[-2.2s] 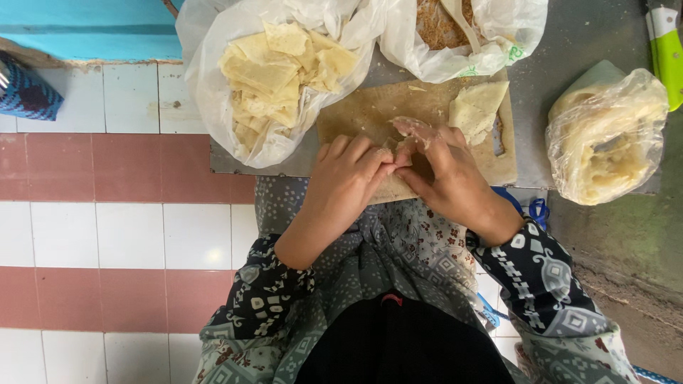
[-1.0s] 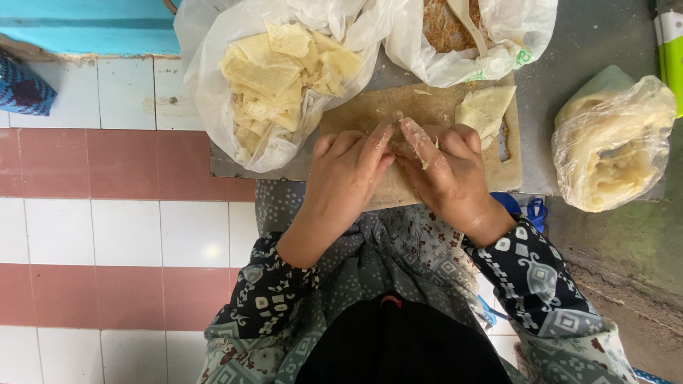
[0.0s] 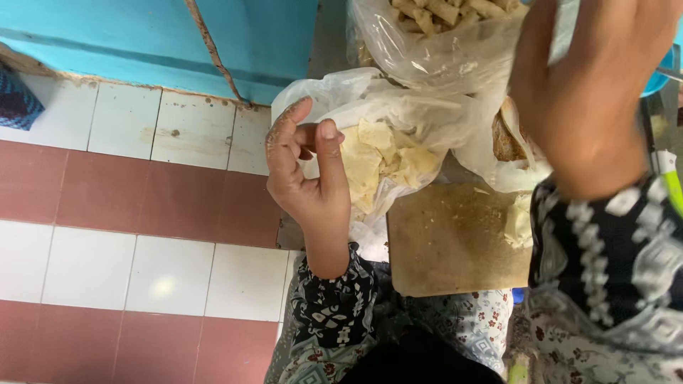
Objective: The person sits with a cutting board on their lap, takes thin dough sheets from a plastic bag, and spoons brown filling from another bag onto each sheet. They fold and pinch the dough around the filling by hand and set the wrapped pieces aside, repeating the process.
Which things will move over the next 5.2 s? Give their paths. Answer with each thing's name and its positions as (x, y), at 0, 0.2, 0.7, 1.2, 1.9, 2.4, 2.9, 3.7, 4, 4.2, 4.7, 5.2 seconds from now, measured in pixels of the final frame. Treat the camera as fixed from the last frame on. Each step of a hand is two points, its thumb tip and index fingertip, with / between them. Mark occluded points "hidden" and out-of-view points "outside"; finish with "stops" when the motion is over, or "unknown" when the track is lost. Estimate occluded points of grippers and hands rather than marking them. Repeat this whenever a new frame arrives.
thin dough sheet: hidden hidden hidden (390, 152) (401, 182) (436, 239) (454, 257) (365, 232) (369, 235) (382, 245) (386, 212) (461, 279)
clump of dough sheets: hidden hidden hidden hidden hidden hidden hidden (524, 211) (441, 174) (389, 151) (397, 158) (397, 158)
left hand: (330, 123)/(303, 103) (304, 126)/(281, 109) (327, 137)/(327, 114) (390, 175)/(392, 161) (389, 190)/(382, 154) (429, 242)/(436, 233) (445, 266)/(447, 246) (333, 232)/(332, 222) (361, 233)/(347, 204) (373, 238)/(368, 224) (377, 234)/(377, 228) (452, 298)/(461, 295)
right hand: (526, 31)/outside (369, 141)/(368, 78) (362, 154)/(350, 105) (408, 172)/(439, 112) (418, 193)/(446, 144) (468, 265)/(498, 229) (470, 252)/(484, 213) (543, 206)/(582, 197) (401, 179)/(383, 129) (400, 192)/(397, 139) (410, 195)/(420, 162) (465, 287)/(491, 237)

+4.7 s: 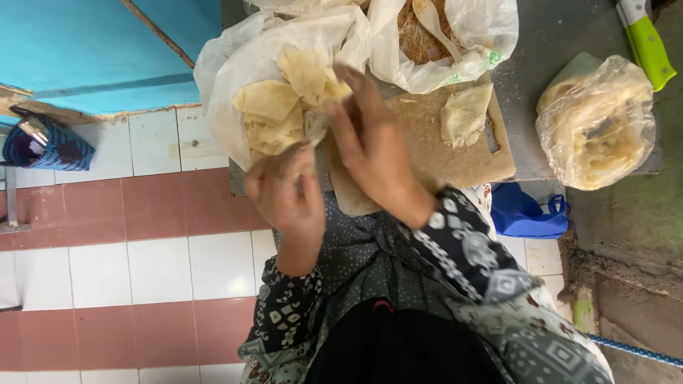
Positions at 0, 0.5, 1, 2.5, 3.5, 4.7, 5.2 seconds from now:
thin dough sheet: (313, 130) (411, 182) (419, 212) (398, 212) (417, 210) (398, 254) (402, 284)
left hand: (313, 155)/(306, 147) (402, 202)/(400, 192) (397, 211)/(398, 185) (390, 218)/(381, 175) (406, 207)/(408, 195) (405, 249)/(397, 251) (405, 277)/(395, 277)
right hand: (334, 109)/(339, 74) (425, 193)/(441, 135) (438, 215)/(449, 156) (421, 215)/(452, 167) (443, 202)/(448, 147) (409, 258)/(445, 217) (415, 296)/(452, 256)

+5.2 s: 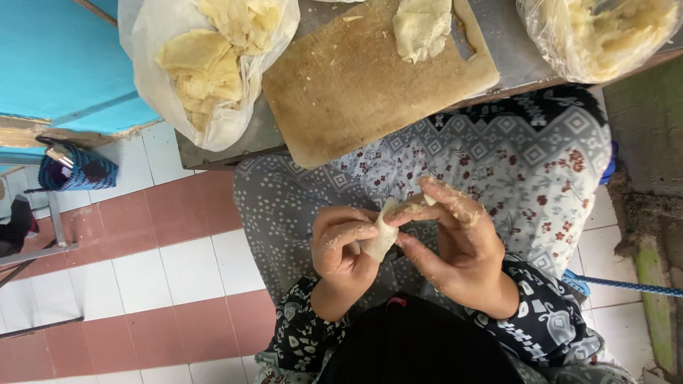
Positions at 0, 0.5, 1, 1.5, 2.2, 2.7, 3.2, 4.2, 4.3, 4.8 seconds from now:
thin dough sheet: (381, 233) (391, 240) (403, 225) (363, 120) (367, 79) (376, 79) (416, 56) (382, 96) (384, 92) (381, 82)
left hand: (389, 226)/(371, 225) (387, 233)/(375, 227) (390, 234)/(382, 219) (362, 98)/(359, 89) (351, 74)/(330, 42) (352, 75)/(339, 74) (386, 59)/(377, 52) (359, 99)/(349, 84) (361, 92)/(349, 76) (360, 83)/(347, 66)
right hand: (400, 246)/(431, 185) (438, 225)/(478, 177) (414, 233)/(450, 178) (408, 106)/(422, 28) (436, 97)/(362, 48) (437, 77)/(375, 43) (661, 35)/(635, 15) (679, 53)/(624, 10) (682, 66)/(607, 30) outside

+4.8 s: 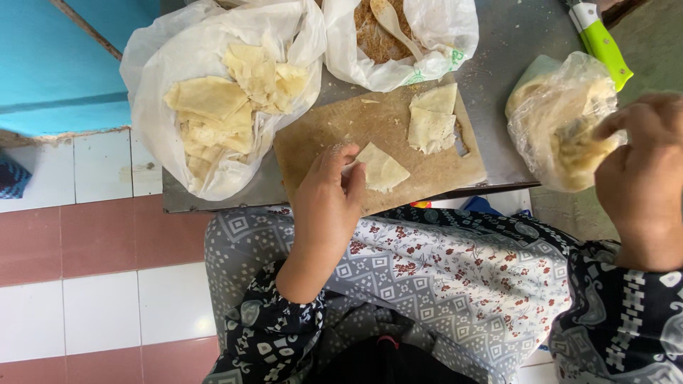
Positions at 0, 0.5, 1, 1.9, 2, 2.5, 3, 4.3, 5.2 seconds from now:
thin dough sheet: (380, 169) (370, 176) (370, 173) (371, 177) (371, 176) (370, 175) (369, 174) (371, 172) (363, 168)
cream plastic spoon: (394, 26) (394, 26) (394, 26) (389, 28) (391, 28) (426, 40) (428, 49) (409, 132) (380, 35)
left hand: (361, 165)/(352, 150) (352, 177)/(342, 154) (349, 179)/(338, 180) (347, 182)/(343, 181) (347, 183)/(343, 180) (345, 178)/(341, 177) (345, 180)/(340, 179) (351, 182)/(350, 157) (360, 185)/(349, 170)
right hand: (632, 154)/(604, 142) (399, 177)/(365, 150) (414, 175)/(379, 146) (411, 25)/(410, 22) (428, 20)/(426, 18) (467, 35)/(466, 35) (478, 44)/(475, 39) (471, 125)/(467, 125) (380, 171)/(381, 150)

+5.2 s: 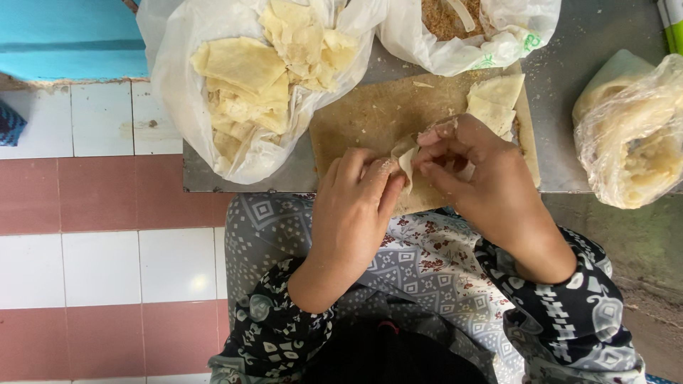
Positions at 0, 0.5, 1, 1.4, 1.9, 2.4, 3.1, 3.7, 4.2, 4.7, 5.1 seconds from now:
thin dough sheet: (406, 162) (408, 168) (405, 164) (405, 160) (401, 161) (400, 157) (411, 159) (399, 147) (395, 122) hidden hidden
clump of dough sheets: (293, 32) (293, 32) (293, 32) (293, 32) (293, 32) (293, 32) (293, 32) (293, 32) (293, 32) (293, 32) (297, 2)
left hand: (400, 180)/(391, 163) (401, 182)/(400, 167) (400, 195)/(401, 173) (399, 172)/(387, 167) (383, 191)/(387, 181) (399, 176)/(393, 163) (398, 170)/(392, 159) (392, 158)/(397, 121) (136, 1)/outside outside (233, 4)/outside
right hand: (425, 168)/(428, 144) (426, 194)/(414, 173) (414, 172)/(426, 167) (416, 171)/(429, 164) (417, 176)/(413, 165) (408, 166)/(414, 160) (417, 175)/(414, 150) (408, 165)/(412, 138) (414, 125)/(403, 68) unknown

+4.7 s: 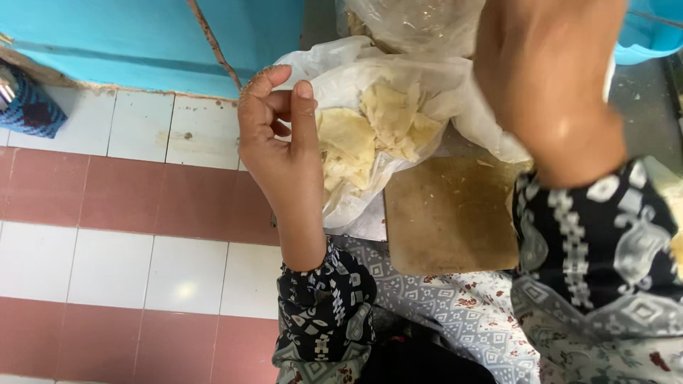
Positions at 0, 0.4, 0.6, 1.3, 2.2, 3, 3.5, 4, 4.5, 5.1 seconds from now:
thin dough sheet: hidden hidden hidden (392, 89) (458, 242) (453, 217) (442, 227) (442, 224) (447, 221) (443, 228)
clump of dough sheets: (390, 110) (397, 100) (396, 122) (399, 118) (426, 150) stops
cream plastic spoon: (516, 115) (516, 115) (516, 115) (516, 115) (516, 115) (516, 115) (516, 115) (516, 115) (516, 115) (500, 98)
left hand: (305, 85)/(287, 75) (356, 103)/(356, 90) (348, 102)/(351, 82) (334, 105)/(331, 83) (457, 232)/(454, 219) (439, 213)/(444, 183) (427, 216)/(432, 179) (429, 217)/(426, 186) (425, 213)/(414, 214) (420, 226)/(415, 222)

